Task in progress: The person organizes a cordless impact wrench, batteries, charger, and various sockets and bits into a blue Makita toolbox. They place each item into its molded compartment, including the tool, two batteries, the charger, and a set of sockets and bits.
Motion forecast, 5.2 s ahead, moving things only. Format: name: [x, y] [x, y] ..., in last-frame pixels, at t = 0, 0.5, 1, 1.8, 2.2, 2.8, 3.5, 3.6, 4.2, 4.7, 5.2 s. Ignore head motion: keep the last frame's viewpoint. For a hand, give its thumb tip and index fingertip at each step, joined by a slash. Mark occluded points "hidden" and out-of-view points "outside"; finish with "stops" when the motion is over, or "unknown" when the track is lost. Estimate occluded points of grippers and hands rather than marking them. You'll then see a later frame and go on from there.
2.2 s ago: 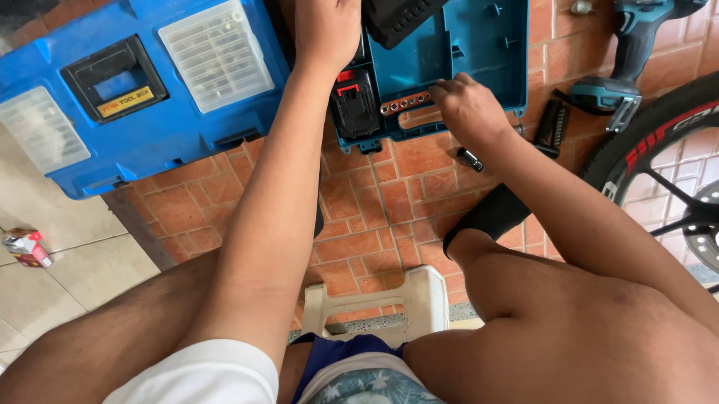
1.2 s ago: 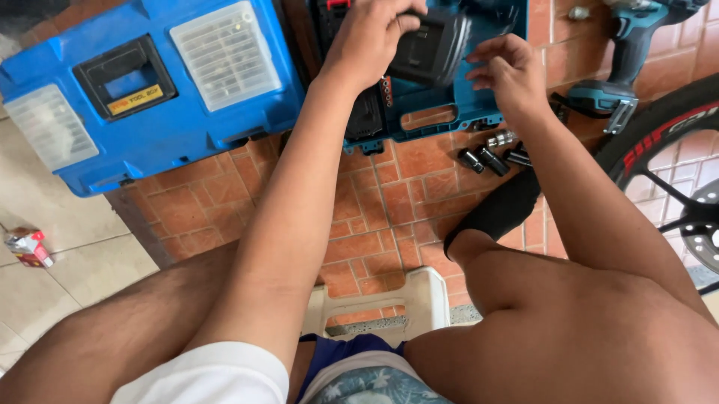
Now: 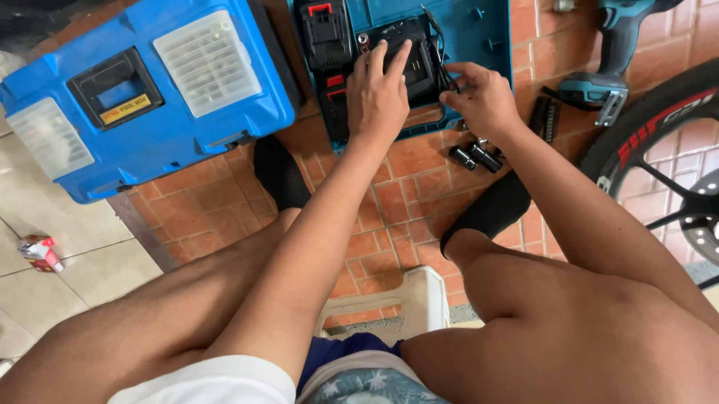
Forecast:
left hand: [397, 78]/[407, 42] [403, 76]/[413, 41] [403, 90]/[414, 37] [361, 63]/[375, 67] [383, 67]/[380, 35] [373, 83]/[360, 81] [370, 80]/[369, 69] [367, 82]/[374, 65] [373, 93]/[367, 57] [366, 86]/[368, 65] [412, 90]/[403, 51]
right hand: [442, 94]/[446, 68] [450, 83]/[453, 61] [438, 92]/[426, 81] [431, 110]/[420, 99] [417, 117]/[405, 115] [407, 110]/[397, 105] [402, 116]/[393, 116] [402, 118]/[386, 114] [408, 121]/[395, 114] [476, 81]/[460, 79] [517, 83]/[502, 77]

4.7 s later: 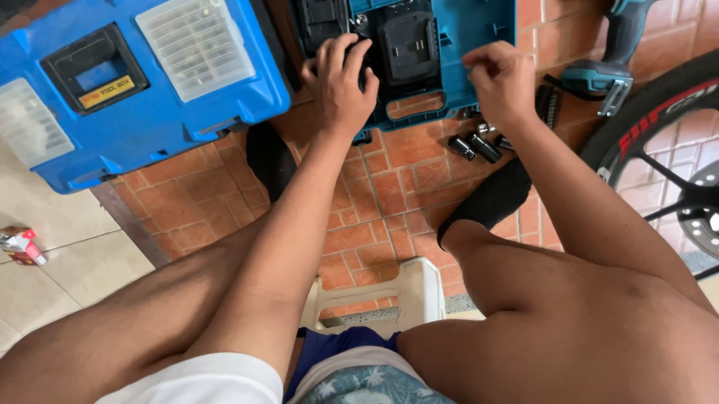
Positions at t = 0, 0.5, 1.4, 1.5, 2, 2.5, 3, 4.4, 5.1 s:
short black socket: [462, 147] [462, 147] [462, 147] [462, 147] [462, 147] [462, 147] [462, 147] [457, 136] [418, 94]
long black socket: [531, 136] [531, 136] [531, 136] [531, 136] [531, 136] [531, 136] [531, 136] [530, 133] [523, 91]
left hand: [366, 67]/[369, 45] [414, 73]/[406, 31] [442, 62]/[440, 31] [469, 66]/[470, 40] [547, 62]/[554, 27] [487, 63]/[496, 43] [497, 85]/[494, 89] [460, 113]/[477, 122] [419, 66]/[425, 76]
right hand: [481, 64]/[465, 62] [523, 66]/[508, 60] [658, 20]/[668, 20] [656, 18]/[667, 32] [593, 39]/[618, 16] [599, 38]/[637, 5] [580, 60]/[581, 62] [523, 140]/[534, 125] [531, 72]/[548, 73]

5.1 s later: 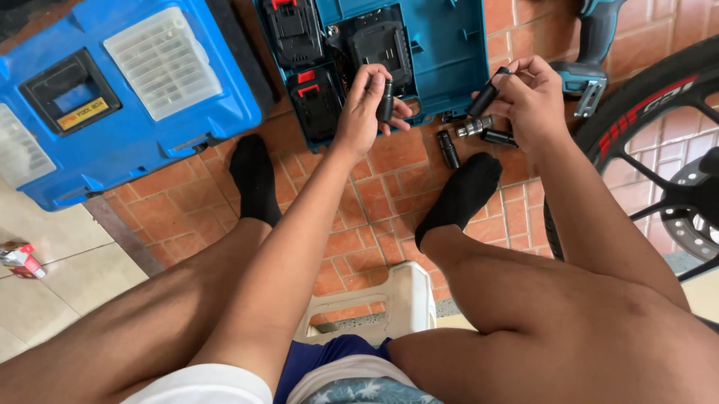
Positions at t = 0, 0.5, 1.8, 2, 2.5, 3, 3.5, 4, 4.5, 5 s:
short black socket: [384, 101] [379, 105] [358, 67] [324, 23] [325, 25] [326, 27] hidden hidden hidden hidden
long black socket: [448, 149] [448, 149] [448, 149] [448, 149] [448, 149] [448, 149] [448, 149] [443, 156] [386, 71] [361, 49]
long black socket: [500, 138] [500, 138] [500, 138] [500, 138] [500, 138] [500, 138] [500, 138] [487, 144] [463, 75] [430, 47]
long black socket: [488, 94] [438, 98] [438, 86] [438, 101] stops
left hand: [381, 75]/[390, 84] [372, 84]/[378, 90] [357, 75]/[363, 43] [342, 28]/[322, 9] unknown
right hand: [496, 75]/[512, 76] [449, 92]/[460, 102] [468, 92]/[450, 78] [470, 99]/[460, 100] [465, 94]/[454, 89] [504, 84]/[489, 83] [522, 128]/[512, 122] [489, 157]/[495, 139] [459, 80]/[455, 73] [412, 53]/[416, 60]

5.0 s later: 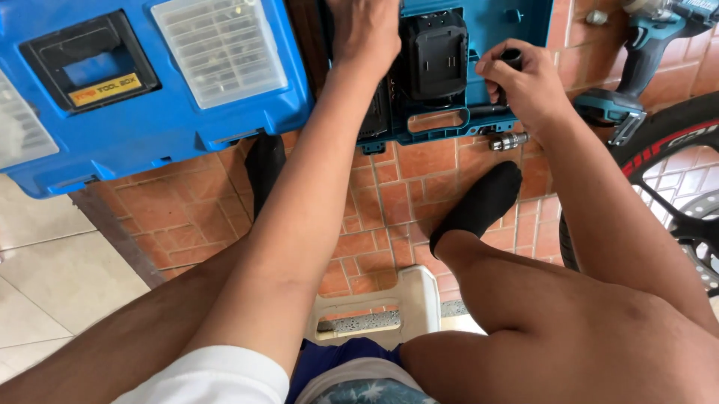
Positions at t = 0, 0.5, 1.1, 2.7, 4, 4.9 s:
teal cordless impact wrench: [638, 58] [638, 58] [638, 58] [609, 83] [503, 28] [497, 34]
long black socket: [423, 49] [401, 19] [513, 139] [463, 173] stops
long black socket: [508, 62] [548, 66] [549, 143] [509, 157] stops
right hand: [481, 63]/[483, 71] [539, 86]/[529, 56] [540, 135]/[540, 116] [588, 61]/[633, 38] [477, 56]/[506, 34] [501, 43]/[513, 22]

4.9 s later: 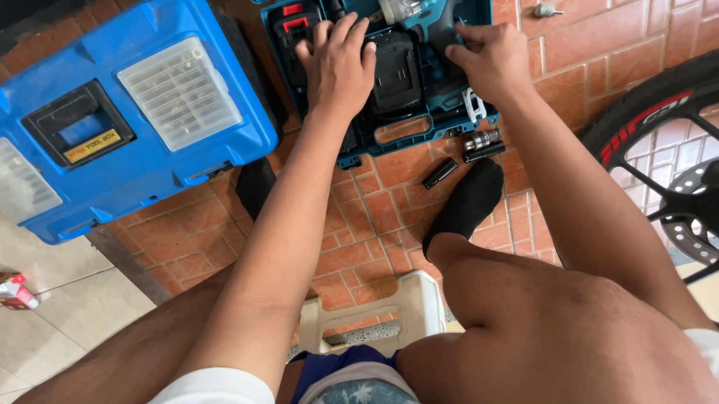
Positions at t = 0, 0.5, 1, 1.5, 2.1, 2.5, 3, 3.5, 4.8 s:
teal cordless impact wrench: [440, 39] [448, 49] [451, 52] [456, 56] stops
long black socket: [527, 123] [527, 123] [527, 123] [527, 123] [527, 123] [527, 123] [527, 123] [537, 104] hidden
left hand: [370, 43]/[366, 17] [384, 41]/[384, 8] [442, 74]/[411, 1] [439, 99]/[416, 8] [440, 100]/[417, 11] [442, 99]/[415, 11] [435, 93]/[415, 12] [403, 41]/[400, 23] [413, 42]/[411, 19]
right hand: [450, 46]/[460, 24] [451, 111]/[460, 72] [471, 105]/[485, 81] [506, 112]/[505, 112] [508, 54]/[504, 33] [505, 83]/[492, 67] [544, 106]/[542, 99] [542, 89]/[543, 85] [495, 38]/[508, 37]

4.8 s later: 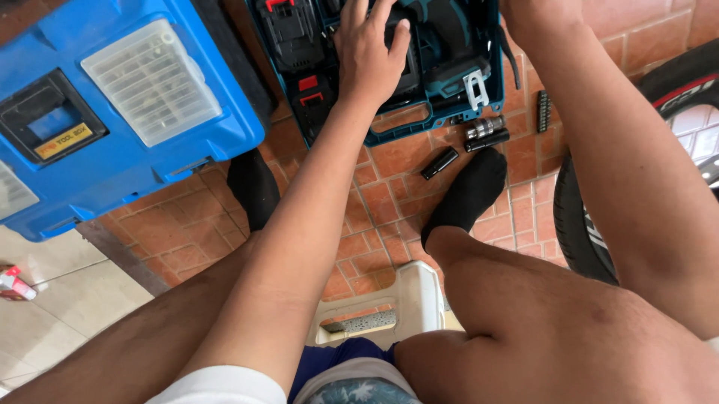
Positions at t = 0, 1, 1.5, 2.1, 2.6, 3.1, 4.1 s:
black strip of screwdriver bits: [543, 111] [543, 111] [543, 111] [543, 111] [543, 115] [556, 105] [514, 78]
left hand: [402, 21]/outside [401, 24]/outside [400, 24]/outside [407, 21]/outside [391, 25]/[401, 2] [429, 44]/[437, 22] [359, 38]/[366, 37]
right hand: [495, 17]/[509, 15] [489, 30]/[491, 18] [487, 14]/[491, 21] [552, 3]/[552, 19] [534, 106]/[549, 92] [546, 96]/[549, 82] [522, 79]/[528, 75]

